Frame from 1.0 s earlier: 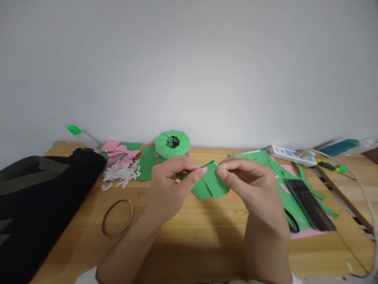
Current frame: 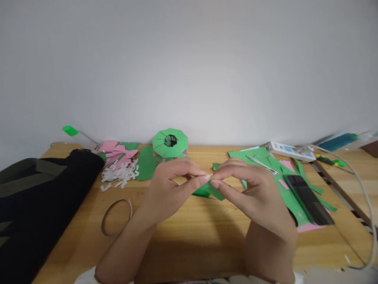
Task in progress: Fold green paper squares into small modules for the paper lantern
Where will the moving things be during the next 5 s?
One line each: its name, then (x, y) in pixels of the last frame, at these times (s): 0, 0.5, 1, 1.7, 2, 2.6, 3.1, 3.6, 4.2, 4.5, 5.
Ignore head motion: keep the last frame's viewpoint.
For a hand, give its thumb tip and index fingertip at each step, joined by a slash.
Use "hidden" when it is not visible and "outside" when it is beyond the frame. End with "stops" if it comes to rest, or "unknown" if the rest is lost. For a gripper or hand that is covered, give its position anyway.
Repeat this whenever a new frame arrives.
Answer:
folded green paper module: (209, 189) (190, 173) (206, 168) (208, 157) (211, 156) (207, 173) (208, 157) (211, 153) (211, 165) (208, 165) (212, 169)
left hand: (208, 175)/(211, 183) (180, 154)/(181, 158) (204, 167)/(196, 145) (208, 176)/(207, 158) (205, 174)/(211, 159) (193, 159)/(182, 132) (193, 159)/(192, 144) (204, 174)/(207, 157) (196, 160)/(202, 157) (207, 171)/(204, 154) (205, 168)/(204, 162)
right hand: (212, 180)/(212, 186) (231, 166)/(229, 164) (221, 159)/(221, 164) (219, 158)/(222, 146) (219, 161)/(224, 153) (207, 185)/(213, 181) (221, 157)/(218, 155) (219, 161)/(221, 157) (208, 180)/(218, 149) (205, 169)/(207, 170) (212, 171)/(225, 156)

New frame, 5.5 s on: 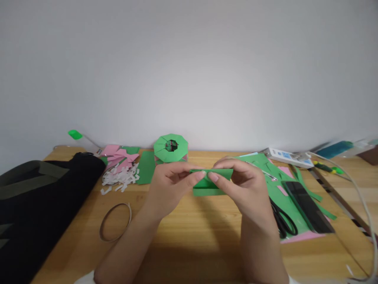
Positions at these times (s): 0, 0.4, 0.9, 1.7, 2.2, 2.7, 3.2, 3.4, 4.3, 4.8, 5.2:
left hand: (204, 174)/(208, 173) (204, 173)/(207, 176) (202, 170)/(204, 171) (197, 165)/(205, 168) (198, 168)/(202, 173) (200, 167)/(200, 168) (199, 169)/(200, 173) (200, 168)/(201, 172) (204, 171)/(204, 173) stops

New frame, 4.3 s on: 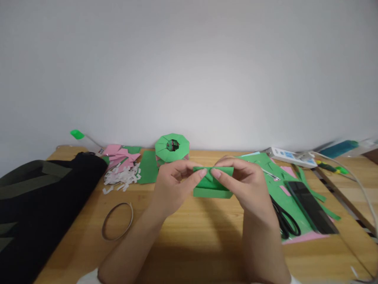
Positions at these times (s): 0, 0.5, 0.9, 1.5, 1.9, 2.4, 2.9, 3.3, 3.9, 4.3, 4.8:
folded green paper module: (211, 181) (210, 184) (210, 183) (209, 184) (209, 177) (209, 182) (208, 189) (212, 188) (209, 175) stops
left hand: (206, 171)/(206, 173) (205, 174)/(206, 178) (205, 174)/(207, 176) (204, 166)/(205, 174) (206, 168)/(205, 175) (208, 175)/(206, 185) unknown
right hand: (211, 171)/(213, 172) (212, 173)/(212, 179) (212, 174)/(214, 179) (212, 172)/(215, 177) (213, 165)/(216, 168) (213, 172)/(214, 175) (208, 179)/(212, 184) (211, 175)/(214, 182) (219, 160)/(221, 163) (221, 159)/(224, 161) (218, 167)/(218, 174)

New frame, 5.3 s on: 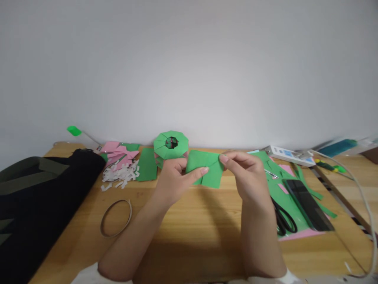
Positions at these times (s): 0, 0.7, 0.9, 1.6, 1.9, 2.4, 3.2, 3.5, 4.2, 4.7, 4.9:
folded green paper module: (206, 167) (207, 155) (205, 158) (206, 170) (208, 156) (207, 159) (211, 152) (214, 149) (211, 150) stops
left hand: (209, 169)/(204, 176) (198, 157)/(191, 149) (193, 154)/(186, 150) (192, 156)/(193, 145) (200, 160)/(194, 148) (195, 158)/(184, 144) (195, 163)/(204, 156) (197, 166)/(206, 155) (200, 164)/(199, 159) (198, 164)/(198, 159) (200, 165)/(201, 160)
right hand: (219, 156)/(221, 164) (222, 152)/(223, 153) (216, 162)/(221, 159) (213, 167)/(211, 159) (213, 165)/(219, 160) (223, 169)/(212, 167) (220, 159)/(222, 159) (223, 155)/(226, 153) (221, 160)/(234, 151) (214, 161)/(226, 143) (210, 160)/(211, 166)

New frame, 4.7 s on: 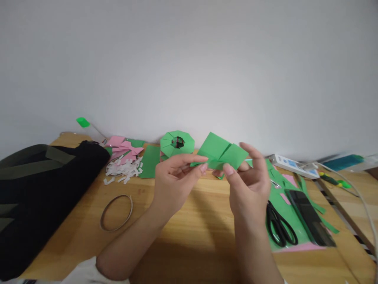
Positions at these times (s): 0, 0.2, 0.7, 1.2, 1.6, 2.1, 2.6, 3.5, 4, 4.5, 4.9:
folded green paper module: (221, 152) (222, 154) (227, 155) (229, 154) (230, 156) (231, 160) (219, 156) (222, 159) (221, 159) (220, 159) (216, 159)
left hand: (207, 166)/(208, 161) (209, 167)/(211, 162) (210, 164)/(214, 157) (215, 162)/(212, 167) (216, 163)/(216, 173) (218, 172)/(216, 177) (216, 167)/(214, 180) (216, 176)/(220, 188) (213, 175)/(218, 187) (214, 174)/(216, 188) (211, 173)/(213, 186)
right hand: (224, 164)/(238, 147) (219, 163)/(220, 169) (224, 162)/(225, 168) (227, 161)/(229, 168) (228, 162)/(232, 171) (228, 165)/(233, 177) (218, 171)/(222, 177) (222, 173)/(228, 178) (234, 170)/(239, 175) (237, 169)/(242, 174) (229, 169)/(228, 176)

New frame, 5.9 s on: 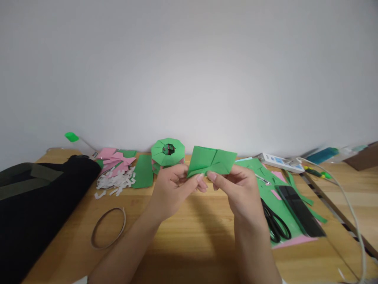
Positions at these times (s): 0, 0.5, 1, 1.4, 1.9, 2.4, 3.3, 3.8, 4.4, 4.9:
folded green paper module: (212, 161) (214, 157) (202, 201) (196, 167) (197, 172) (204, 171) (205, 166) stops
left hand: (202, 175)/(203, 185) (198, 171)/(200, 181) (202, 184)/(203, 180) (188, 164)/(178, 159) (190, 165)/(190, 155) (191, 174)/(203, 164) (193, 171)/(203, 164) (199, 175)/(205, 164) (198, 175)/(203, 167) (197, 176)/(204, 169)
right hand: (207, 173)/(211, 177) (222, 165)/(224, 174) (210, 190)/(215, 197) (221, 171)/(209, 164) (214, 179)/(205, 173) (217, 183)/(207, 171) (217, 171)/(216, 171) (215, 164)/(217, 165) (214, 166)/(221, 158) (216, 165)/(225, 156)

